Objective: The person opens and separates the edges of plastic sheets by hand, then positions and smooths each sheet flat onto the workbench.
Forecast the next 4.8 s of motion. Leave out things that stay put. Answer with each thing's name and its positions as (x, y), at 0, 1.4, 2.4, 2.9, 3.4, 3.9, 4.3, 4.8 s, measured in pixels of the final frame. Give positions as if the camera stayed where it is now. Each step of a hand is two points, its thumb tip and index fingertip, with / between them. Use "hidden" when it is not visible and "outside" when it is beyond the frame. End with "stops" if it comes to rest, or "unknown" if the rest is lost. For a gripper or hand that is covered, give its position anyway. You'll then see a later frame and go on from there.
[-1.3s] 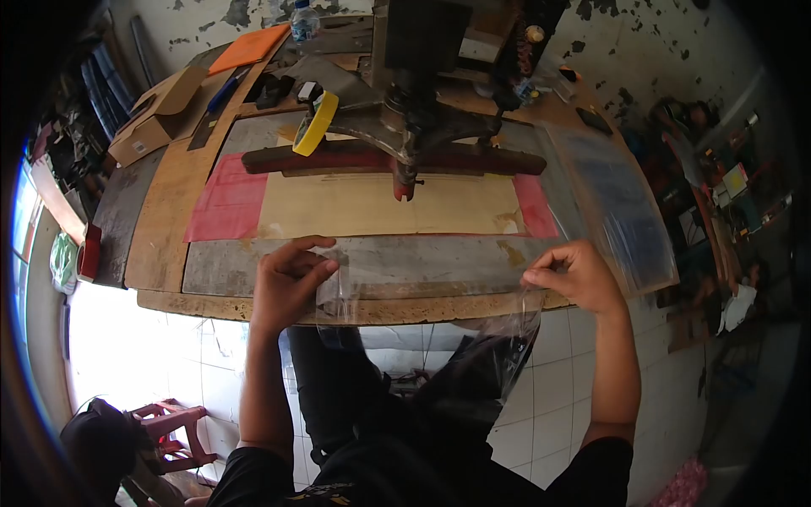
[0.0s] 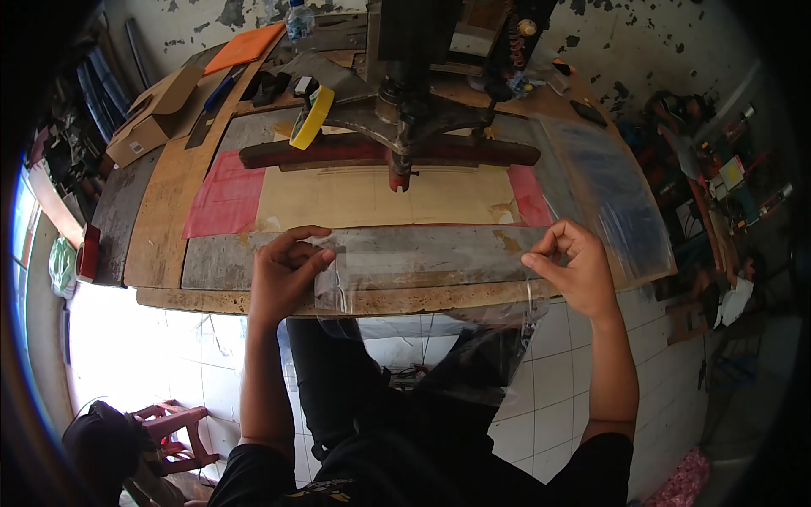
clear plastic sheet: (428, 314) (422, 287) (415, 276) (421, 264) (421, 257) (410, 254) stops
left hand: (331, 255)/(323, 233) (328, 189)/(328, 185) (338, 227)/(331, 188) stops
right hand: (526, 256)/(544, 253) (478, 189)/(482, 186) (485, 211)/(477, 193) (488, 199)/(476, 183) stops

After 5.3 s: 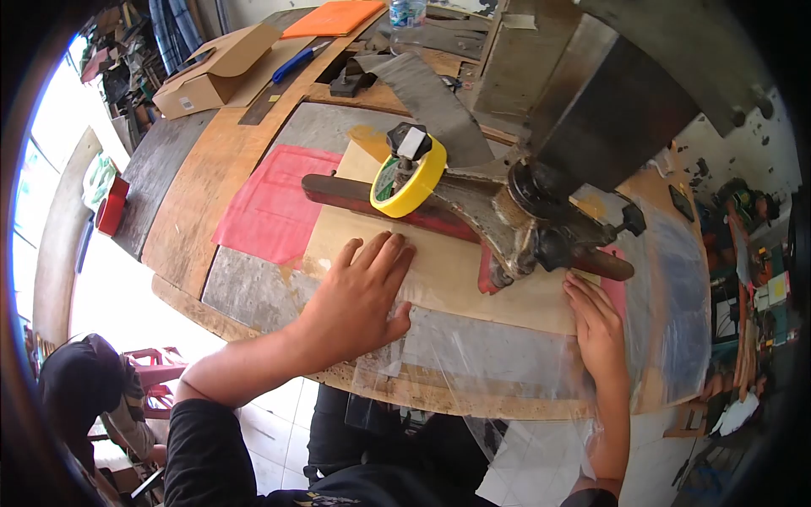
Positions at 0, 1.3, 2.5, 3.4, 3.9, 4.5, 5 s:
clear plastic sheet: (475, 361) (491, 366) (491, 360) (490, 358) (490, 358) (488, 357) (490, 349)
left hand: (404, 306)/(408, 247) (316, 353)/(310, 323) (292, 331)/(293, 324) stops
right hand: (578, 302)/(572, 285) (628, 363)/(629, 357) (634, 366)/(633, 369) stops

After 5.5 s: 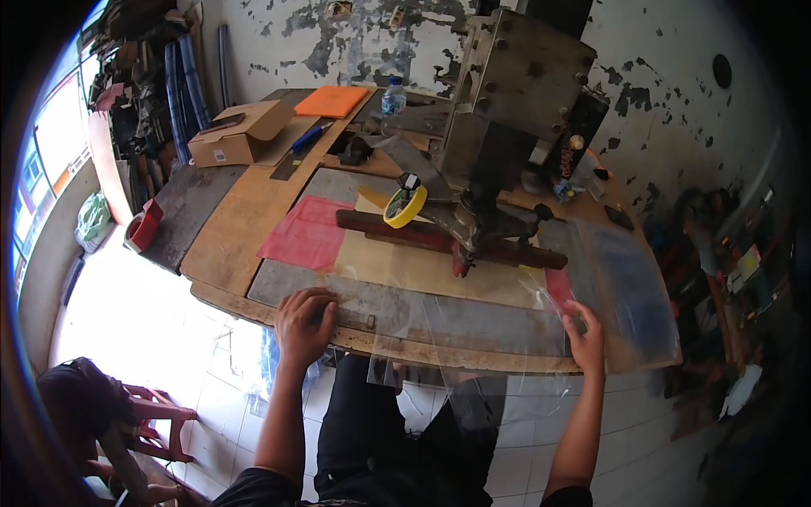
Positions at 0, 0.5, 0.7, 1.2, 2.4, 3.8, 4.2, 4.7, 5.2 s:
clear plastic sheet: (469, 337) (461, 337) (466, 345) (448, 347) (440, 350) (455, 384) (404, 377) (373, 365) (396, 375)
left hand: (331, 304)/(331, 302) (331, 307)/(331, 305) (336, 307)/(333, 301) (373, 306)/(371, 297) (362, 290)/(347, 257) (463, 385)/(445, 372) (423, 402)/(409, 395) (366, 383)/(352, 372) (338, 339)/(333, 334)
right hand: (569, 315)/(573, 304) (556, 309)/(557, 296) (564, 332)/(565, 319) (554, 331)/(557, 320) (545, 330)/(548, 319) (463, 419)/(476, 388) (474, 413)/(454, 393) (445, 417)/(409, 409) (495, 427)/(497, 429)

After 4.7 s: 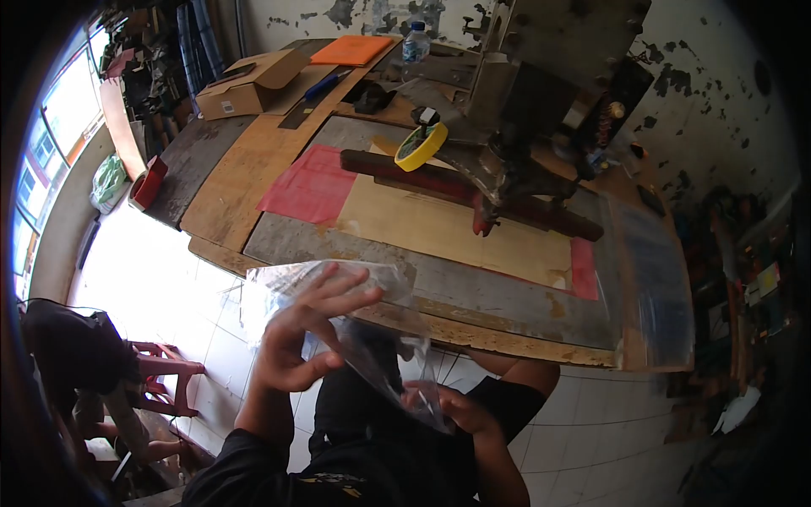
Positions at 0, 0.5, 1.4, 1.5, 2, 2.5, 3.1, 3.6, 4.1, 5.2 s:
clear plastic sheet: (367, 336) (392, 350) (452, 396) (455, 403) (471, 407) (470, 404) (477, 371) (479, 392) (480, 344) (478, 367)
left hand: (348, 364)/(335, 347) (319, 307)/(317, 299) (449, 381)/(456, 370) (448, 377)/(454, 366) (468, 373)/(470, 360) (460, 364)/(453, 356) (410, 312)/(406, 307) (406, 374)/(408, 367) (433, 250)/(432, 243) (418, 299)/(419, 264)
right hand: (445, 399)/(409, 383) (498, 417)/(500, 418) (448, 395)/(479, 356) (447, 393)/(471, 355) (490, 360)/(500, 346) (510, 346)/(518, 341) (580, 309)/(579, 308) (562, 336)/(559, 337) (581, 295)/(580, 296) (575, 309)/(570, 312)

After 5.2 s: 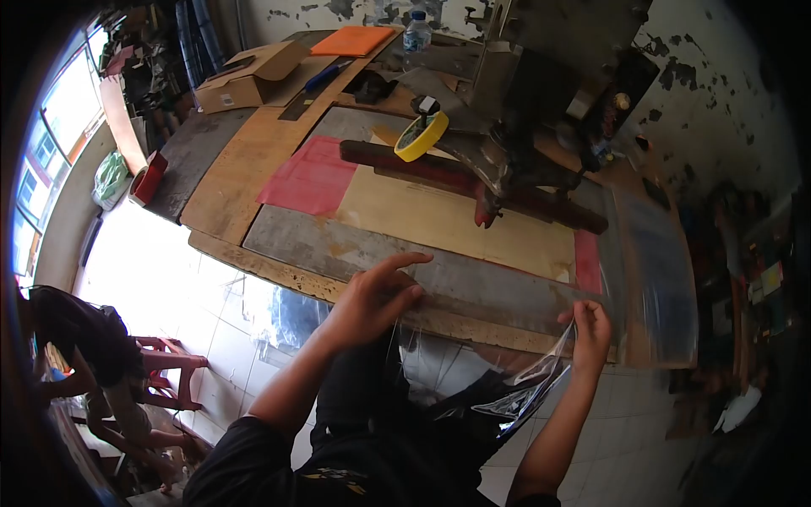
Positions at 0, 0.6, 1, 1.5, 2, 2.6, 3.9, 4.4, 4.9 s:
clear plastic sheet: (479, 361) (474, 359) (449, 337) (452, 326) (454, 329) (454, 328) (436, 339) (435, 342) (429, 342)
left hand: (418, 293)/(419, 256) (410, 281)/(415, 258) (374, 227)/(387, 224) (380, 240)/(389, 232) (383, 237)/(395, 236) (386, 245)/(397, 239) (377, 243)/(391, 239) stops
right hand: (578, 304)/(574, 307) (579, 305)/(575, 307) (567, 316)/(563, 312) (560, 306)/(557, 303) (561, 307)/(555, 305) (563, 306)/(556, 306) (553, 299)/(551, 299) (560, 304)/(558, 301) (560, 311)/(555, 307)

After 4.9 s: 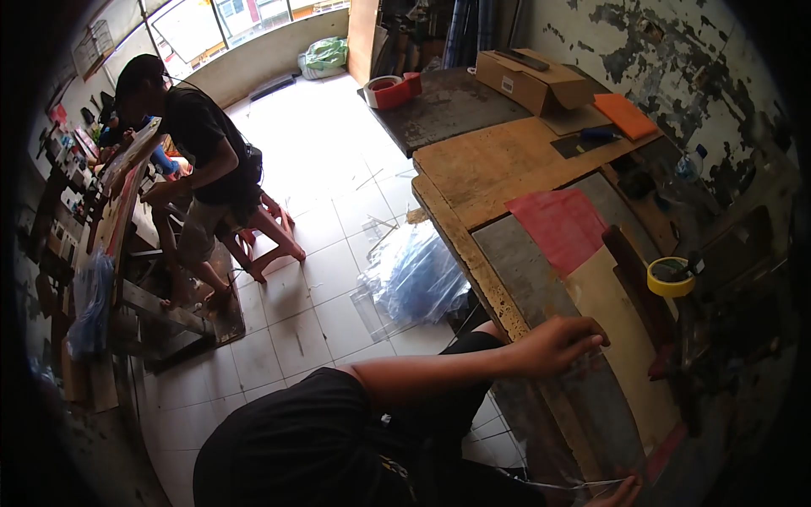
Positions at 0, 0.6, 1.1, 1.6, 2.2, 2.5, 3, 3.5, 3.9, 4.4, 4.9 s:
clear plastic sheet: (551, 433) (572, 438) (575, 441) (575, 440) (578, 439) (580, 443) (576, 446) (578, 445) (577, 440) (568, 443) (568, 442)
right hand: (635, 475)/(632, 469) (637, 472)/(628, 471) (639, 471)/(631, 469) (636, 472)/(631, 470) (625, 465)/(633, 463) (636, 474)/(633, 477) (645, 472)/(642, 469) (645, 472)/(649, 464) (644, 473)/(650, 465) (637, 468)/(637, 467) (637, 470)/(637, 471)

